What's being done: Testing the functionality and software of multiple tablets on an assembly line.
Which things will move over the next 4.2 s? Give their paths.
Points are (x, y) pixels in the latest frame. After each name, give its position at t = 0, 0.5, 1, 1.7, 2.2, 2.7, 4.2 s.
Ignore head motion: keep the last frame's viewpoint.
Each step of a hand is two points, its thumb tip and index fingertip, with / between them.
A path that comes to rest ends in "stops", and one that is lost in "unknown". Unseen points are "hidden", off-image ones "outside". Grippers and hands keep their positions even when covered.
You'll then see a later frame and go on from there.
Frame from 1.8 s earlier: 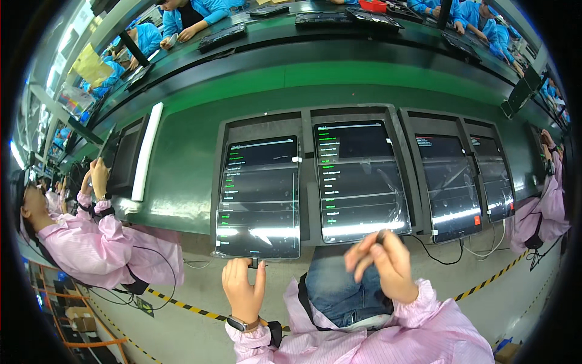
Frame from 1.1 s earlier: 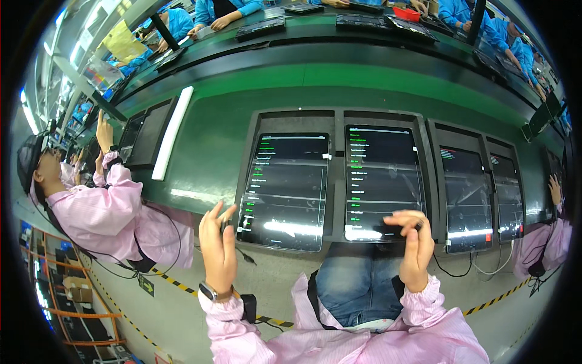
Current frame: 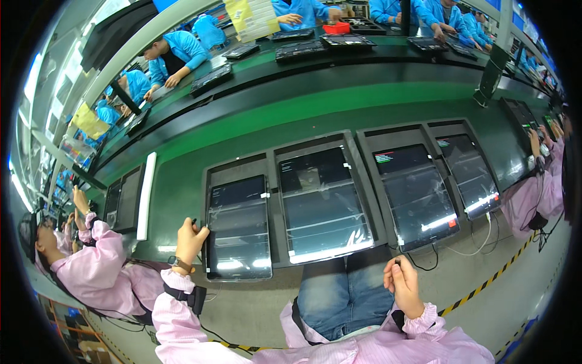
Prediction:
black foam tray with two tablets: (276, 205) (212, 211) (203, 209) stops
black foam tray with two tablets: (440, 177) (440, 177) (440, 177) (440, 177) (409, 180) (376, 196) (376, 196)
white charging cable: (477, 250) (477, 250) (477, 250) (477, 250) (477, 250) (477, 250) (438, 263)
short black USB adapter cable: (195, 227) hidden hidden (334, 275) (288, 276) (273, 282) (286, 292)
small black USB adapter: (397, 263) (379, 273) hidden hidden hidden hidden hidden
left hand: (204, 228)/(193, 230) (161, 225)/(150, 226) (154, 294)/(153, 295) (335, 274)/(339, 283) (282, 265)/(290, 269) (275, 274)/(279, 282) (293, 286)/(298, 289)
right hand: (394, 265)/(387, 270) (377, 277)/(370, 280) (344, 303)/(339, 300) (509, 178)/(506, 176) (483, 163)/(469, 164) (448, 222)/(449, 211) (438, 241)/(446, 250)

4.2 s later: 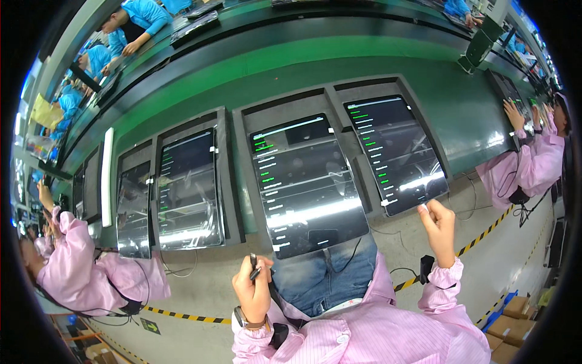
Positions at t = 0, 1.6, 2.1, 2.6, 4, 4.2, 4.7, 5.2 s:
black foam tray with two tablets: (350, 159) (350, 159) (350, 159) (320, 150) (352, 157) stops
short black USB adapter cable: (254, 268) (366, 274) (436, 219) (427, 227) (423, 232) stops
small black USB adapter: hidden (389, 263) hidden hidden (350, 285) (337, 289) (328, 255) (323, 256)
left hand: (261, 261)/(267, 264) (353, 274)/(360, 263) (366, 268)/(335, 237) (361, 84)/(345, 84) (344, 290)/(341, 282) (332, 293)/(329, 286) (260, 155)/(263, 142) (285, 134)/(265, 126)
right hand: (420, 208)/(429, 219) (358, 268)/(356, 258) (423, 212)/(412, 219) (412, 214)/(402, 224) (347, 285)/(350, 284) (333, 295)/(339, 287) (332, 254)/(332, 265) (323, 255)/(324, 266)

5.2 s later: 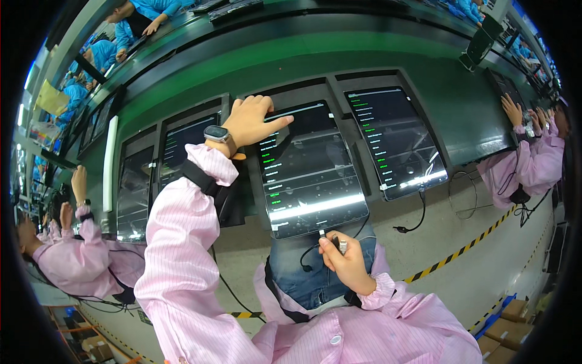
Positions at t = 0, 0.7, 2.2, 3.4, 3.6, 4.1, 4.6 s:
black foam tray with two tablets: (351, 146) (351, 146) (351, 146) (350, 139) (346, 142) (310, 143) (301, 143)
small black USB adapter: (322, 238) (323, 236) (250, 240) stops
left hand: (287, 120)/(268, 113) (286, 120)/(268, 113) (264, 182)/(241, 148) (264, 200)/(243, 163) (259, 190)/(243, 162) (216, 174)/(210, 155) (205, 170)/(204, 158)
right hand: (322, 240)/(322, 252) (325, 238)/(324, 251) (448, 252)/(445, 276) (419, 187)/(411, 184) (460, 146)/(447, 146) (424, 138)/(413, 136) (416, 122)/(408, 134)

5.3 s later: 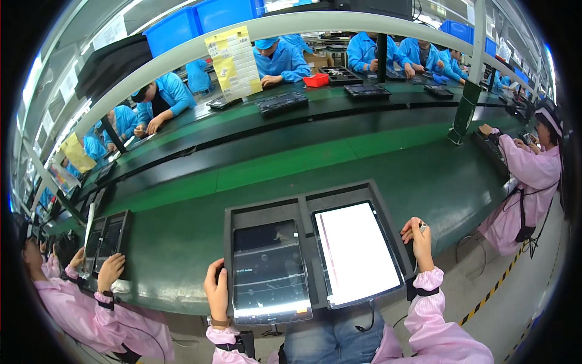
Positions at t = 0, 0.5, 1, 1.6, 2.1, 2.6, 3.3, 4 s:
right hand: (415, 216)/(406, 230) (415, 216)/(407, 228) (414, 217)/(407, 230) (416, 215)/(408, 228) (417, 213)/(409, 227) (417, 215)/(409, 228) (360, 282)/(349, 277) (393, 258)/(382, 256)

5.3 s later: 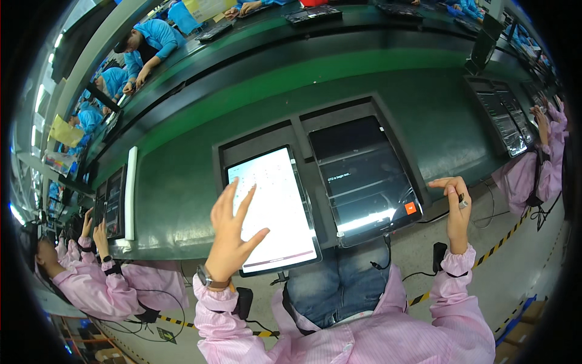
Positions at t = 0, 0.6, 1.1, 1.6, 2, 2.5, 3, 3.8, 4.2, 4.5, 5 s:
black foam tray with two tablets: (309, 182) (307, 179) (275, 188) (250, 194) (240, 199) (353, 152) stops
black foam tray with two tablets: (502, 114) (502, 114) (502, 114) (480, 105) (480, 110) (443, 145) stops
black charging cable: hidden hidden hidden hidden hidden hidden (434, 221) (438, 237) (435, 242) stops
left hand: (267, 231)/(256, 192) (221, 191)/(212, 172) (193, 208)/(184, 190) (186, 216)/(176, 199) (188, 213)/(177, 197) (179, 212)/(172, 199) (390, 136)/(383, 115) (384, 117)/(369, 113) (436, 98)/(421, 89) (437, 99)/(416, 97) (442, 114)/(420, 99)
right hand: (450, 184)/(442, 190) (489, 167)/(481, 171) (452, 146)/(455, 143) (456, 132)/(461, 130) (457, 124)/(459, 127) (394, 229)/(387, 235) (445, 208)/(433, 222) (437, 213)/(431, 231) (492, 183)/(485, 193) (486, 176)/(481, 190) (485, 174)/(482, 189)

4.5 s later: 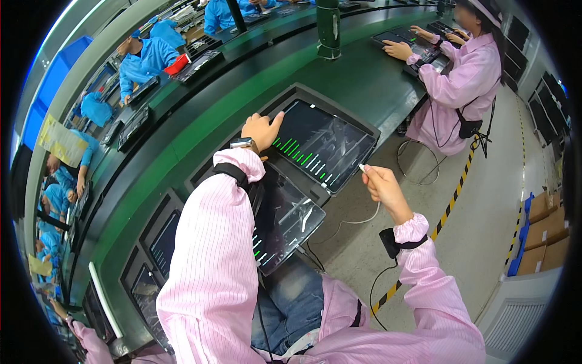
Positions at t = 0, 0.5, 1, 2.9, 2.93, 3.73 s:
left hand: (282, 116)/(267, 124) (289, 130)/(270, 125) (179, 336)/(182, 254) (132, 333)/(138, 328) (134, 333)/(138, 327) (168, 340)/(154, 330)
right hand: (366, 165)/(367, 182) (362, 165)/(367, 181) (351, 170)/(345, 172) outside outside (208, 294)/(194, 286)

